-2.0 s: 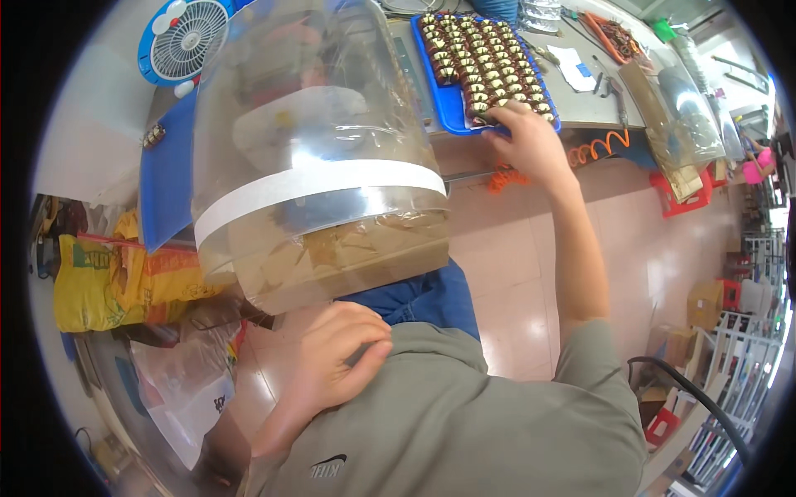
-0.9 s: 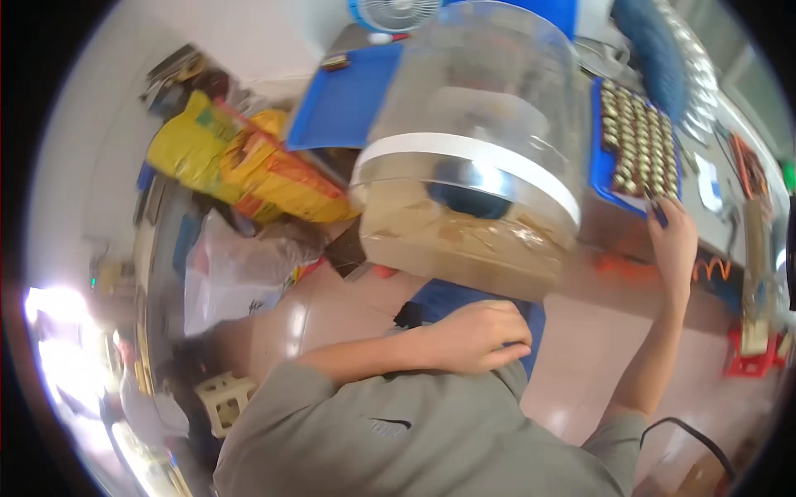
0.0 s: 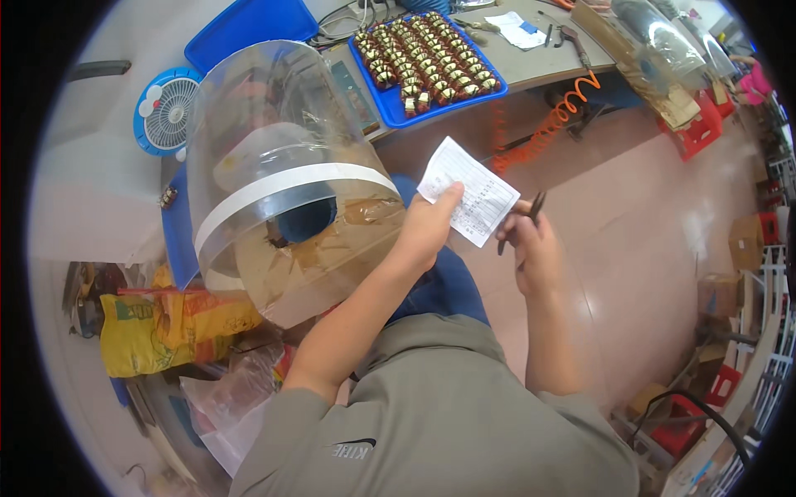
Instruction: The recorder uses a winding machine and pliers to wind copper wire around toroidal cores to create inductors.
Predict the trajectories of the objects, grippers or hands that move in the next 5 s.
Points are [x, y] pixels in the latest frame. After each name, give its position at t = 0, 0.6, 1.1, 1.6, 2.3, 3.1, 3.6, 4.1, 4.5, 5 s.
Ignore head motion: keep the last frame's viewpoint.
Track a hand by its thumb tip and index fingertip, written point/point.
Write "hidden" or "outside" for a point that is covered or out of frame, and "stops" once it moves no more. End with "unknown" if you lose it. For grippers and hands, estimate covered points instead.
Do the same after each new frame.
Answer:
white paper slip: [469, 191] [477, 160] [461, 144] [410, 134] [436, 122] stops
blue-handled pliers: [530, 215] [502, 192] [482, 161] [482, 150] [499, 142] [459, 80] [422, 33] [433, 208] [432, 256] [406, 277]
copper-wound toroidal inductor: hidden hidden hidden hidden hidden hidden hidden [388, 264] [376, 300] [373, 319]
left hand: [456, 182]/[462, 178] [418, 121]/[422, 117] [433, 116]/[427, 105] [441, 111]/[433, 91] [445, 138]/[441, 124] [382, 315]/[390, 311] [377, 329]/[379, 306] [393, 274]/[399, 243] [378, 303]/[384, 281] [382, 327]/[383, 285]
right hand: [512, 219]/[509, 204] [497, 179]/[495, 175] [468, 156]/[467, 149] [465, 153]/[457, 145] [486, 129]/[482, 130] [396, 78]/[383, 72] [404, 56]/[415, 58] [420, 218]/[410, 222] [430, 259]/[409, 250] [403, 291]/[396, 286]

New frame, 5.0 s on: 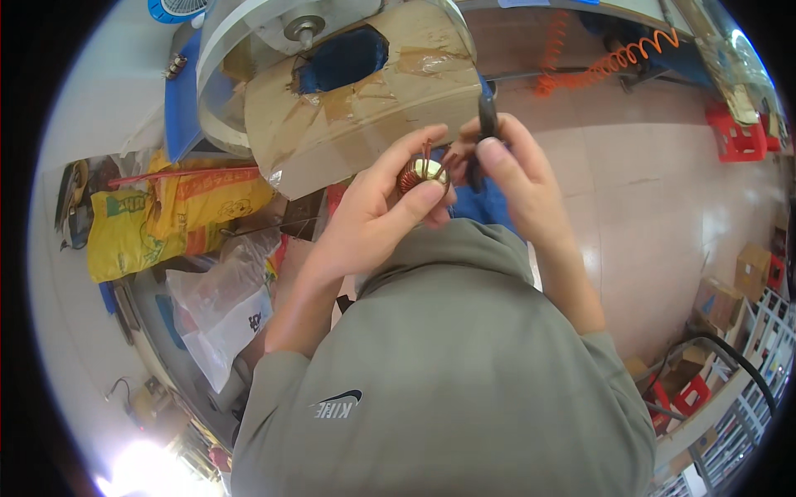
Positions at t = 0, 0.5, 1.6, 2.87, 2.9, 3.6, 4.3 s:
blue-handled pliers: [484, 130] [481, 165] [444, 161] [455, 181] [455, 182] [460, 182] [460, 193]
copper-wound toroidal inductor: [424, 179] [416, 176] [397, 177] [398, 185] [398, 186] [397, 183] [384, 226]
left hand: [440, 189]/[445, 140] [430, 185]/[440, 147] [407, 174]/[420, 162] [416, 192]/[414, 176] [416, 193]/[415, 177] [409, 188]/[411, 170] [408, 255]/[409, 219]
right hand: [478, 146]/[465, 142] [478, 176]/[468, 170] [437, 170]/[441, 165] [440, 193]/[450, 171] [441, 195]/[451, 172] [450, 193]/[464, 173] [455, 201]/[459, 189]

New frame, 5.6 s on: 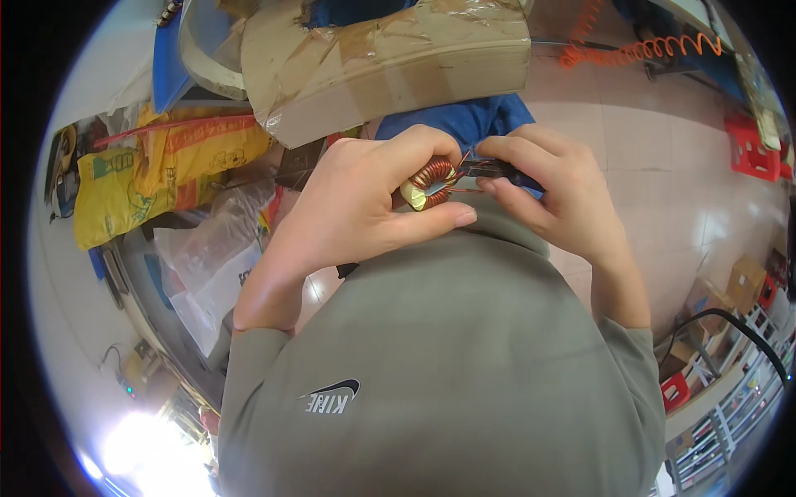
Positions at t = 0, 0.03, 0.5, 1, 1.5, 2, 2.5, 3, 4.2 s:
blue-handled pliers: [498, 170] [497, 171] [491, 180] [494, 159] [494, 169] [499, 163] [518, 137] [494, 157] [483, 156]
copper-wound toroidal inductor: [427, 183] [426, 183] [423, 186] [409, 188] [414, 191] [409, 189] [410, 164] [405, 188] [416, 161]
left hand: [458, 216]/[442, 165] [457, 216]/[441, 166] [449, 218]/[440, 174] [425, 176]/[440, 176] [431, 184]/[440, 182] [430, 172]/[443, 176] [433, 162]/[430, 145] [422, 205]/[437, 161] [431, 182]/[437, 136]
right hand: [487, 186]/[490, 157] [488, 186]/[489, 158] [490, 191]/[484, 167] [482, 167]/[483, 130] [486, 176]/[482, 147] [482, 173]/[482, 140] [498, 148]/[506, 124] [475, 172]/[477, 143] [481, 165]/[485, 141]

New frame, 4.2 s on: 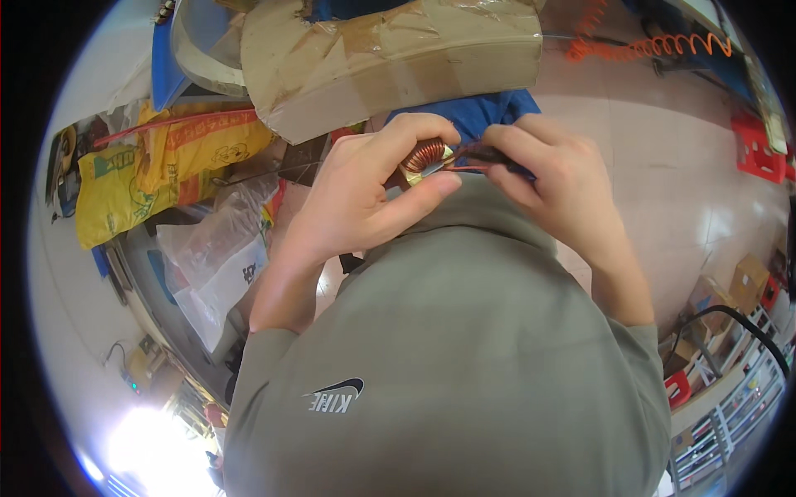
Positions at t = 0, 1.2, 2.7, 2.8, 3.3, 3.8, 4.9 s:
blue-handled pliers: [494, 157] [487, 118] [438, 68] [438, 61] [416, 14] [406, 9] [407, 0]
copper-wound toroidal inductor: [425, 162] [408, 124] [387, 70] [384, 60] [366, 14] [360, 7] outside
left hand: [441, 183]/[447, 136] [432, 139]/[410, 89] [379, 60]/[418, 53] [371, 48]/[413, 40] [347, 1]/outside outside outside
right hand: [492, 166]/[496, 142] [475, 137]/[484, 100] [389, 105]/[393, 46] [385, 96]/[393, 36] [364, 47]/outside [357, 40]/outside [356, 26]/outside

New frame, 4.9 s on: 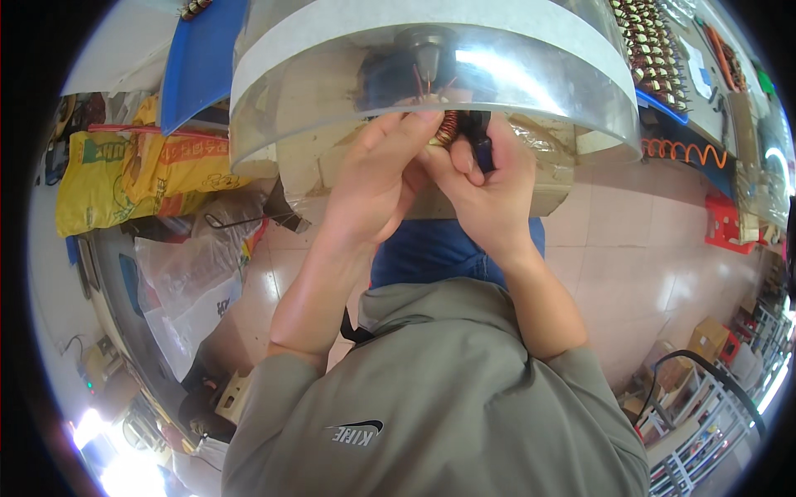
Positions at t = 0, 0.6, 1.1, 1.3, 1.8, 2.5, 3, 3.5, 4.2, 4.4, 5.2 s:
blue-handled pliers: [479, 139] [482, 124] [478, 132] [477, 137] [478, 144] [514, 193] [490, 187] [473, 157] [475, 143] [475, 138] [479, 124]
copper-wound toroidal inductor: [433, 123] [430, 108] [430, 111] [430, 115] [431, 131] [423, 175] [432, 173] [422, 149] [421, 133] [421, 130] [420, 106]
left hand: [427, 106]/[468, 110] [436, 93]/[467, 94] [434, 99]/[462, 97] [432, 106]/[462, 102] [436, 120]/[466, 121] [439, 180]/[443, 142] [447, 175]/[451, 147] [437, 146]/[443, 132] [429, 127]/[443, 112] [431, 123]/[447, 124] [436, 97]/[448, 96]
right hand: [422, 152]/[446, 124] [424, 139]/[439, 112] [418, 142]/[437, 115] [426, 139]/[444, 132] [420, 162]/[441, 121] [453, 216]/[479, 146] [440, 202]/[453, 146] [424, 169]/[439, 124] [422, 158]/[436, 128] [424, 154]/[437, 126] [425, 128]/[433, 106]

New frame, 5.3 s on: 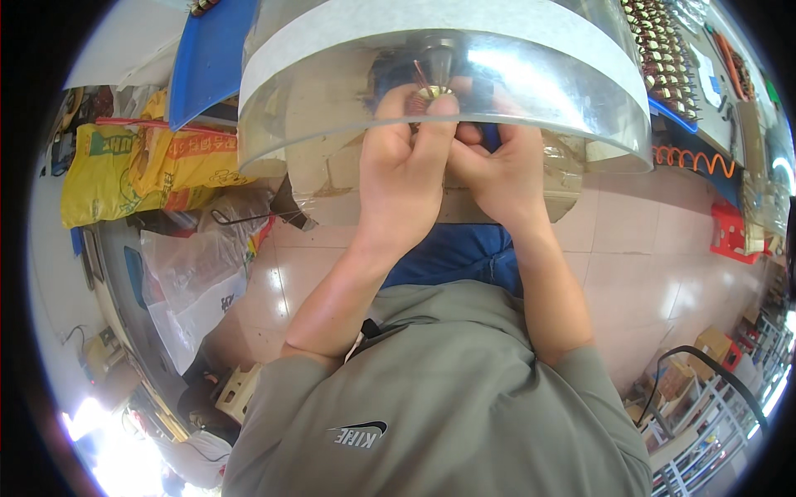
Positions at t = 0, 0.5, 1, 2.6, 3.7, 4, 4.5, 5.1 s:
blue-handled pliers: [488, 129] [485, 133] [482, 136] [486, 155] [486, 135] [485, 137] [483, 142] [484, 149]
copper-wound toroidal inductor: [430, 109] [430, 112] [427, 130] [443, 143] [442, 117] [443, 117] [441, 130] [442, 139]
left hand: [445, 100]/[458, 102] [442, 109]/[456, 107] [439, 119]/[455, 114] [418, 116]/[471, 156] [424, 96]/[476, 108] [424, 98]/[473, 112] [421, 108]/[468, 128] [424, 119]/[470, 141]
right hand: [434, 131]/[443, 109] [432, 142]/[443, 99] [429, 150]/[445, 122] [426, 173]/[459, 131] [427, 143]/[452, 120] [427, 143]/[452, 122] [427, 151]/[457, 136] [432, 168]/[457, 123]

